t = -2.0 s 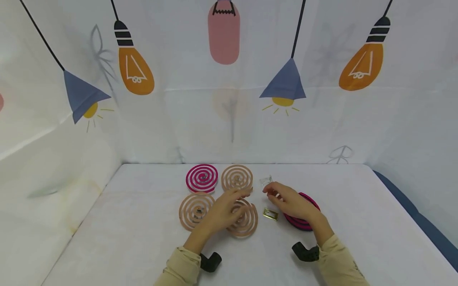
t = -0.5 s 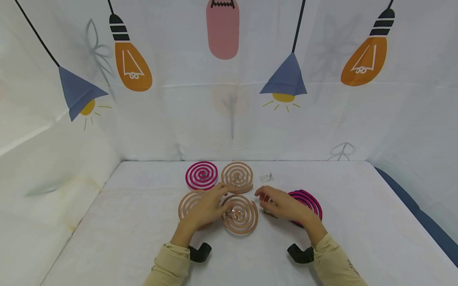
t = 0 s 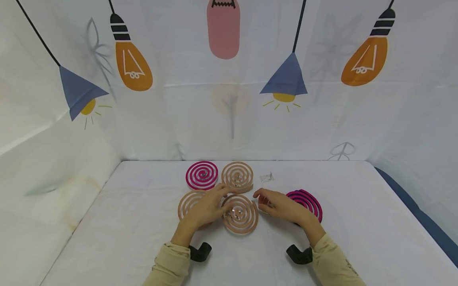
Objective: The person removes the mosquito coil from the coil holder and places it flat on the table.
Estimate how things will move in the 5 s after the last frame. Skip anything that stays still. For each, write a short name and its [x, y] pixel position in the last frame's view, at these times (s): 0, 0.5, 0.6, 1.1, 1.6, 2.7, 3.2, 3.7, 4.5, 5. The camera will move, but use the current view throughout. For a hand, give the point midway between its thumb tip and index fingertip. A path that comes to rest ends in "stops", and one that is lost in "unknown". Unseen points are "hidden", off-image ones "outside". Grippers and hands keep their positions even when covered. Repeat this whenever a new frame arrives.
tan spiral mosquito coil: [240, 214] [240, 214] [240, 214] [240, 215] [240, 215] [241, 212] [241, 212] [243, 210] [248, 206] [250, 207]
right hand: [258, 205] [257, 206] [256, 207] [255, 209] [254, 208] [254, 205] [254, 205] [256, 201] [259, 195] [260, 195]

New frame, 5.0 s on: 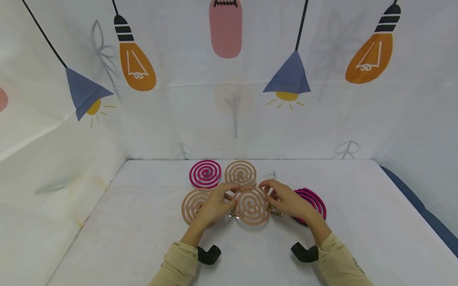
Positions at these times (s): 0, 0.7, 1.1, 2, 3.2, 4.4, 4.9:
tan spiral mosquito coil: [253, 206] [255, 205] [257, 205] [260, 205] [273, 203] [286, 202] [291, 204]
left hand: [239, 196] [241, 196] [243, 196] [246, 196] [259, 195] [272, 197] [276, 198]
right hand: [263, 194] [267, 194] [269, 193] [271, 191] [283, 189] [294, 186] [298, 188]

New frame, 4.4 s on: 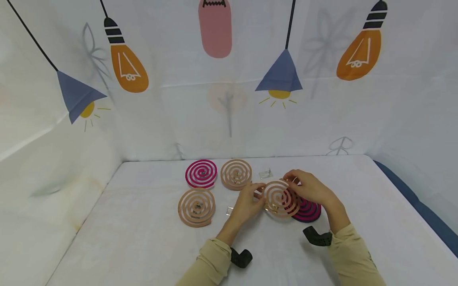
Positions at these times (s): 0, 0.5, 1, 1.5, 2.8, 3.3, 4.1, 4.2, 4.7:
tan spiral mosquito coil: [281, 199] [286, 200] [289, 201] [293, 201] [302, 200] stops
left hand: [267, 194] [271, 196] [274, 196] [278, 196] [289, 193] stops
right hand: [289, 183] [292, 185] [295, 185] [298, 185] [307, 183] stops

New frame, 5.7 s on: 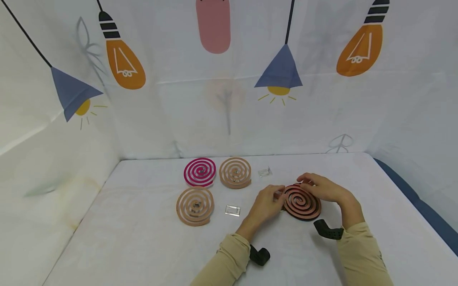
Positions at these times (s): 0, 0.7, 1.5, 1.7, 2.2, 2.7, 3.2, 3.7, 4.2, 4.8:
left hand: [288, 193] [286, 192] [279, 187] [278, 186] [268, 182] [254, 175] [236, 168] [225, 164] [220, 165] [219, 167]

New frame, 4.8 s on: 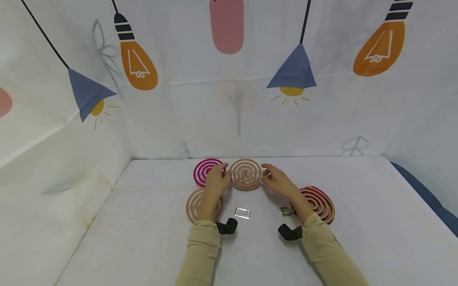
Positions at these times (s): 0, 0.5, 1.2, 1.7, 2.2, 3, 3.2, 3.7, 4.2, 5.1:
tan spiral mosquito coil: [245, 173] [245, 175] [246, 176] [247, 175] [249, 173] [254, 175] [256, 175] [259, 176] [261, 175] [268, 177]
left hand: [229, 168] [230, 169] [231, 168] [231, 169] [234, 169] [241, 170] [243, 171] [246, 171] [247, 172] [256, 173]
right hand: [264, 172] [261, 174] [262, 174] [263, 173] [265, 171] [268, 170] [269, 170] [271, 169] [273, 169] [281, 172]

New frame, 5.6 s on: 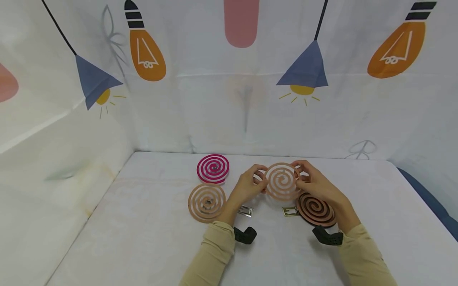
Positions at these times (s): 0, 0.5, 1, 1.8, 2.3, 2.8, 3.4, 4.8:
tan spiral mosquito coil: [282, 181] [287, 183] [292, 185] [304, 189] [311, 192] [313, 196] [315, 199] [316, 201]
left hand: [269, 176] [274, 178] [278, 181] [288, 186] [294, 190] [296, 193] [297, 196] [299, 199]
right hand: [295, 174] [300, 174] [304, 173] [313, 177] [318, 179] [320, 182] [321, 184] [323, 187]

